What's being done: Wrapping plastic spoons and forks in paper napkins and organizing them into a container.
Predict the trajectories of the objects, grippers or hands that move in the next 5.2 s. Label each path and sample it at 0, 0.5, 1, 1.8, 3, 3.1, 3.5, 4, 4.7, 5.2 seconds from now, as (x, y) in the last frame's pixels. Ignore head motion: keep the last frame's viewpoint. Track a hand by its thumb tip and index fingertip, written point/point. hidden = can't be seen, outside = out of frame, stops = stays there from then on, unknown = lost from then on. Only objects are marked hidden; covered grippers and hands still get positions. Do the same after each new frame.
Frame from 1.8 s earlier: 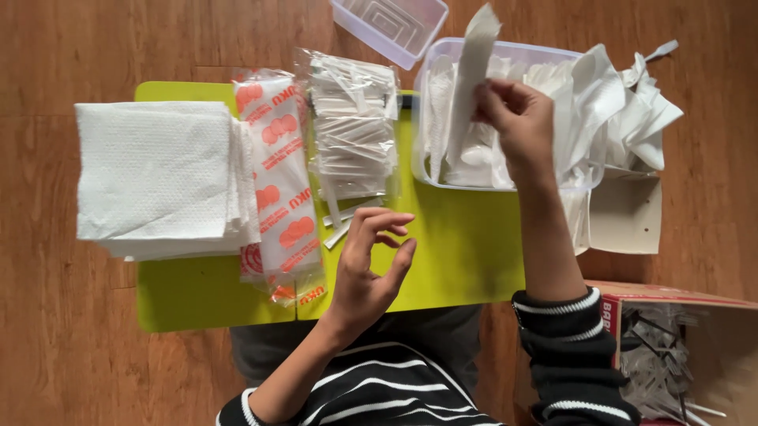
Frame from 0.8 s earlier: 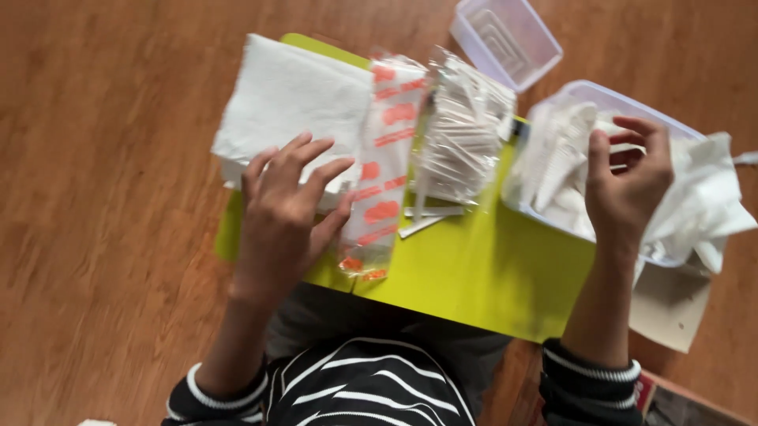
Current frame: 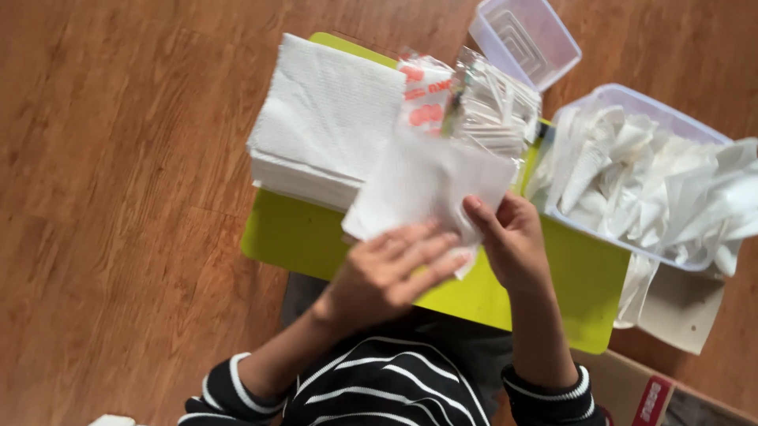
white paper napkin: (429, 199) (491, 290) (499, 271) (494, 265) stops
left hand: (456, 271)/(468, 257) (489, 287)/(499, 257) (511, 287)/(516, 244) (595, 341)/(598, 330) outside outside outside/(625, 422) outside/(631, 423) outside outside
right hand: (477, 198)/(468, 192) (511, 269)/(546, 238) (540, 256)/(573, 238) outside outside outside outside outside outside outside

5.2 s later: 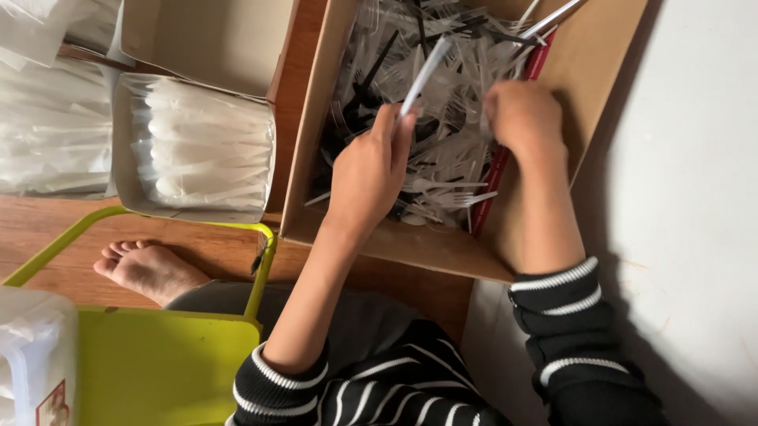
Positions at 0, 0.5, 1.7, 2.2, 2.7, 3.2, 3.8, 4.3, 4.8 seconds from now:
white plastic fork: (417, 88) (361, 110) (212, 387) outside outside outside outside outside outside
white plastic spoon: hidden hidden (328, 293) outside outside outside outside outside outside
left hand: (410, 123)/(410, 122) (376, 123)/(380, 118) (225, 408)/(220, 362) outside outside outside outside outside outside
right hand: (510, 121)/(485, 119) (475, 110)/(472, 98) (320, 283)/(344, 268) outside outside outside outside outside outside

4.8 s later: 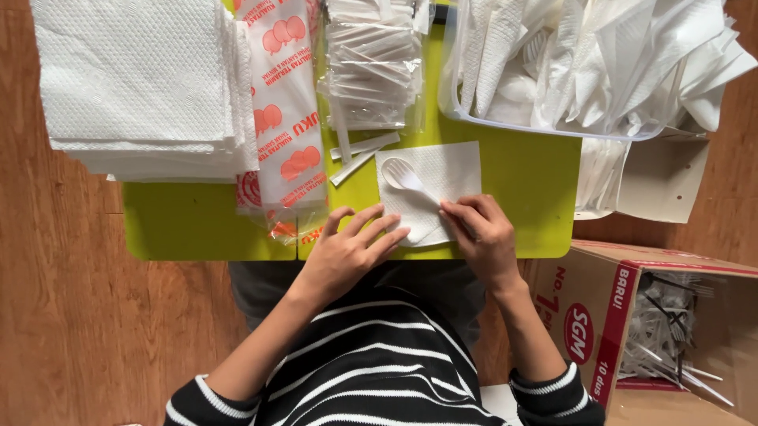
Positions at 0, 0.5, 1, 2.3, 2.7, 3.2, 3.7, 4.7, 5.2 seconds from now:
white paper napkin: (431, 193) (431, 194) (434, 183) (435, 180) (437, 188) (429, 188) (413, 194) (449, 216) (468, 208)
left hand: (396, 241)/(400, 233) (393, 231)/(397, 229) (417, 196)/(421, 195) (443, 226)/(450, 203) (440, 250)/(439, 197) (433, 238)/(431, 195) (409, 194)/(400, 183) (431, 214)/(433, 213) (448, 218)/(455, 212)
right hand: (443, 211)/(444, 205) (440, 212)/(444, 207) (473, 196)/(455, 199) (463, 218)/(447, 203) (468, 177)/(497, 156) (453, 202)/(459, 191) (401, 240)/(425, 204) (451, 231)/(449, 209) (447, 233)/(464, 219)

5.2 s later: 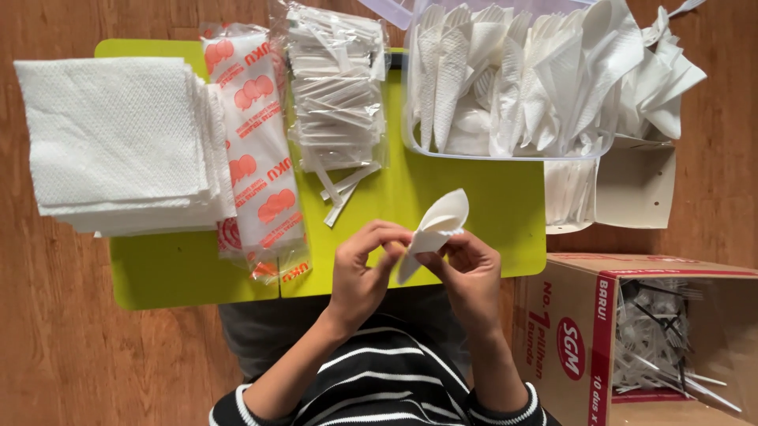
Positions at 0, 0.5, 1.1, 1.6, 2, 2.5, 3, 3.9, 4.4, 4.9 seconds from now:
white paper napkin: (434, 233) (400, 218) (460, 174) (480, 80) (477, 72) stops
loosely wrapped napkin cutlery bundle: (602, 62) (602, 62) (602, 62) (602, 62) (602, 62) (602, 62) (587, 55) (593, 40) (598, 39) (604, 38)
left hand: (408, 246)/(418, 239) (418, 236)/(405, 219) (441, 222)/(421, 174) (408, 219)/(411, 205) (479, 184)/(489, 164) (562, 80)/(544, 67) (575, 83)/(562, 79) (627, 54)/(618, 54) (636, 32)/(587, 69) (652, 41)/(598, 67)
right hand: (418, 258)/(433, 243) (426, 242)/(418, 207) (464, 200)/(470, 200) (490, 79)/(510, 74) (577, 69)/(589, 74) (595, 88)/(599, 82) (571, 82)/(585, 74) (612, 97)/(611, 76) (615, 72)/(603, 89) (621, 65)/(631, 72)

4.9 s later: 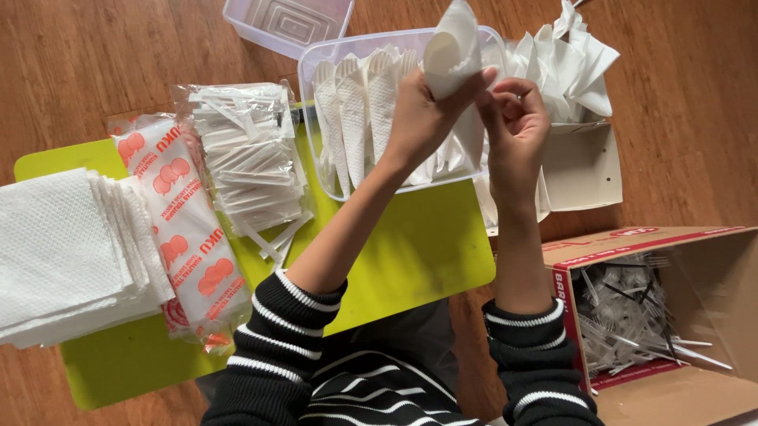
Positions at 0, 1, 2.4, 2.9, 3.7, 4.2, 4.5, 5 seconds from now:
loosely wrapped napkin cutlery bundle: (458, 73) (489, 61) (475, 92) (465, 109) stops
white paper napkin: (50, 246) (50, 246) (50, 246) (50, 246) (20, 256) (267, 308) (315, 307) (337, 287)
left hand: (491, 75)/(459, 102) (494, 58)/(456, 5) (347, 214)/(344, 183) (251, 301)/(263, 281) (41, 305)/(35, 289) (272, 385)/(286, 368) (279, 347)/(278, 327) (278, 288)/(275, 278)
right hand: (482, 93)/(497, 95) (493, 81)/(505, 73) (508, 94)/(505, 88) (447, 168)/(434, 158) (241, 317)/(227, 316) (295, 280)/(299, 279) (329, 284)/(334, 284) (368, 253)/(368, 255)

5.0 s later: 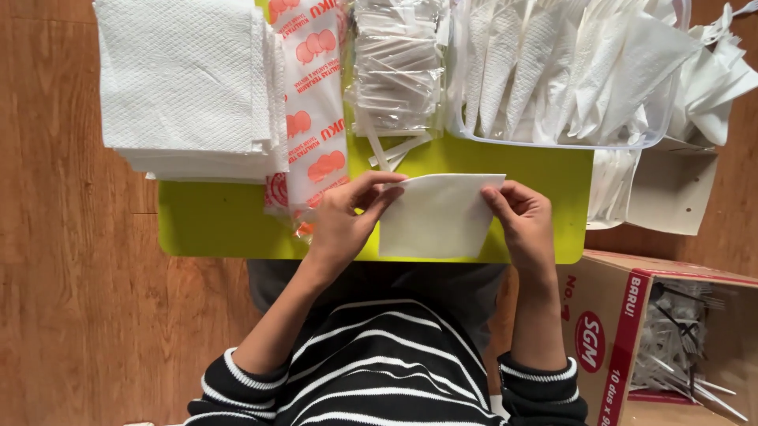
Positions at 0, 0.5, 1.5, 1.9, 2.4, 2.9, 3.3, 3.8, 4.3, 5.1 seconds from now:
white plastic fork: hidden hidden hidden hidden hidden hidden (751, 383) (713, 381) outside (684, 310)
left hand: (400, 192)/(405, 181) (457, 207)/(458, 167) (576, 318)/(609, 294) (576, 322)/(600, 311) (589, 319)/(613, 310) (756, 393)/(748, 382) (740, 371)/outside (731, 358)/(741, 361) outside/(750, 390) (683, 315)/(675, 327)
right hand: (484, 190)/(481, 193) (481, 180)/(500, 180) (750, 376)/outside (690, 359)/(672, 369) (702, 389)/(683, 386) (647, 376)/(647, 375) (733, 388)/(726, 390) (693, 385)/(682, 382) (626, 375)/(625, 373) outside

